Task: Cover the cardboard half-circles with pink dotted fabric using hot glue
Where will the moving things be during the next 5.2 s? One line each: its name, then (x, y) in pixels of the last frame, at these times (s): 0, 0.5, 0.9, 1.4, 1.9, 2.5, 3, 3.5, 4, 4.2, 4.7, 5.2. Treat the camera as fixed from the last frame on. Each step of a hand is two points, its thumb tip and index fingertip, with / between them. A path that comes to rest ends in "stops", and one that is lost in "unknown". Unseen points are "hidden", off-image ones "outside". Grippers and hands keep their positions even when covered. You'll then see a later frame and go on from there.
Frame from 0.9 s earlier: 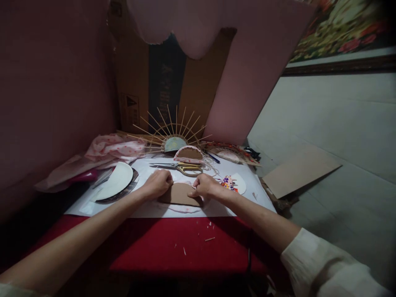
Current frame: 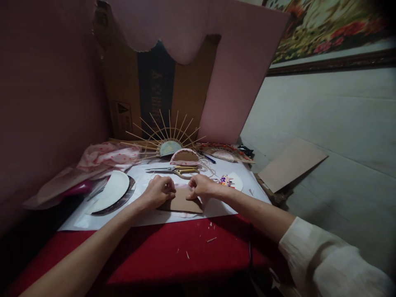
cardboard half-circle with pink dotted fabric backing: (181, 201) (181, 191) (186, 170) (195, 174) (190, 176) (186, 176) (188, 177) (184, 175) (184, 175) (186, 175) (187, 173) (189, 172)
left hand: (172, 193)/(173, 190) (177, 192)/(178, 176) (174, 174)/(168, 173) (194, 179)/(196, 160) (189, 175)/(189, 163) (187, 175)/(191, 169) (190, 177)/(191, 166) (185, 175)/(189, 170) (186, 179)/(184, 163) (179, 172)/(181, 159) (176, 169)/(180, 161) (174, 169)/(179, 162)
right hand: (188, 199)/(191, 193) (188, 191)/(193, 185) (202, 168)/(203, 165) (208, 170)/(211, 167) (208, 168)/(207, 177) (199, 181)/(200, 176) (202, 181)/(203, 181) (201, 177)/(201, 179) (200, 181)/(202, 181) (201, 180)/(204, 182) (203, 177)/(205, 179) (212, 163)/(205, 178)

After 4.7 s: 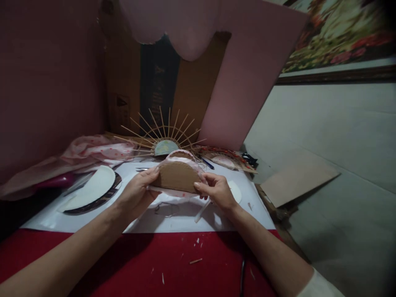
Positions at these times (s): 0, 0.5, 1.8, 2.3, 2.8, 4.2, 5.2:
cardboard half-circle with pink dotted fabric backing: (177, 177) (179, 176) (178, 176) (181, 176) (185, 183) (170, 180) (159, 171)
right hand: (194, 184)/(198, 186) (206, 169)/(197, 185) (199, 179)/(193, 184) (202, 189)/(197, 179) (195, 196)/(200, 178) (173, 190)/(177, 186) (171, 203)/(171, 209)

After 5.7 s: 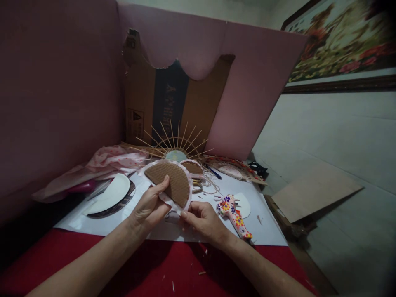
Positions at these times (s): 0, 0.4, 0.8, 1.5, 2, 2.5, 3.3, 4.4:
cardboard half-circle with pink dotted fabric backing: (170, 181) (180, 192) (184, 199) (184, 195) (187, 198) (184, 197) (183, 197) (190, 204)
left hand: (170, 178)/(174, 174) (181, 188)/(185, 184) (187, 193)/(193, 189) (189, 195)/(191, 187) (191, 197)/(191, 184) (190, 195)/(195, 187) (189, 196)/(191, 185) (198, 205)/(199, 195)
right hand: (181, 213)/(182, 224) (200, 189)/(200, 184) (198, 196)/(196, 185) (201, 193)/(202, 182) (206, 192)/(204, 194) (202, 203)/(195, 192) (214, 201)/(212, 204) (208, 196)/(205, 197)

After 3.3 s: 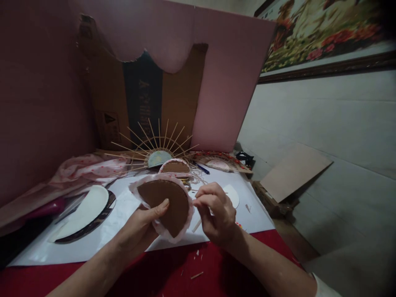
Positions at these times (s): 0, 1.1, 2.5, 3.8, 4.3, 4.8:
cardboard half-circle with pink dotted fabric backing: (166, 203) (172, 209) (170, 213) (157, 193) stops
left hand: (172, 200)/(174, 188) (181, 210)/(182, 197) (177, 210)/(183, 202) (159, 188)/(166, 183) (159, 189)/(166, 186) (155, 186)/(163, 183)
right hand: (197, 202)/(195, 206) (192, 198)/(187, 199) (184, 198)/(183, 207) (174, 211)/(177, 201) (173, 212)/(174, 204) (174, 212)/(178, 209)

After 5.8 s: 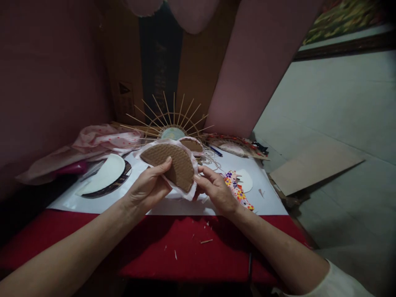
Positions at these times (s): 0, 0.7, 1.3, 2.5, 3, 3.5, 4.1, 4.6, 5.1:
cardboard half-circle with pink dotted fabric backing: (170, 164) (173, 166) (174, 168) (166, 158) (167, 158) (164, 156) (175, 168) (178, 171) (179, 172)
left hand: (173, 160)/(178, 150) (176, 163)/(179, 153) (176, 162)/(180, 154) (169, 157)/(171, 141) (167, 156)/(171, 143) (164, 153)/(167, 139) (178, 165)/(182, 158) (183, 170)/(186, 163) (184, 170)/(189, 164)
right hand: (193, 176)/(188, 176) (188, 185)/(188, 175) (188, 185)/(186, 174) unknown

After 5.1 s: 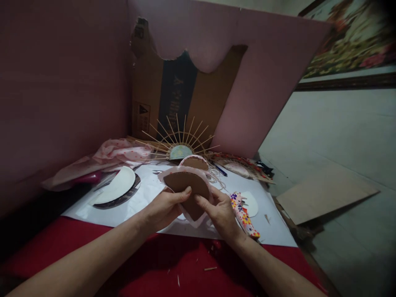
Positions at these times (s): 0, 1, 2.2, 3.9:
left hand: (194, 189)/(199, 183) (193, 187)/(200, 180) (179, 171)/(175, 176) unknown

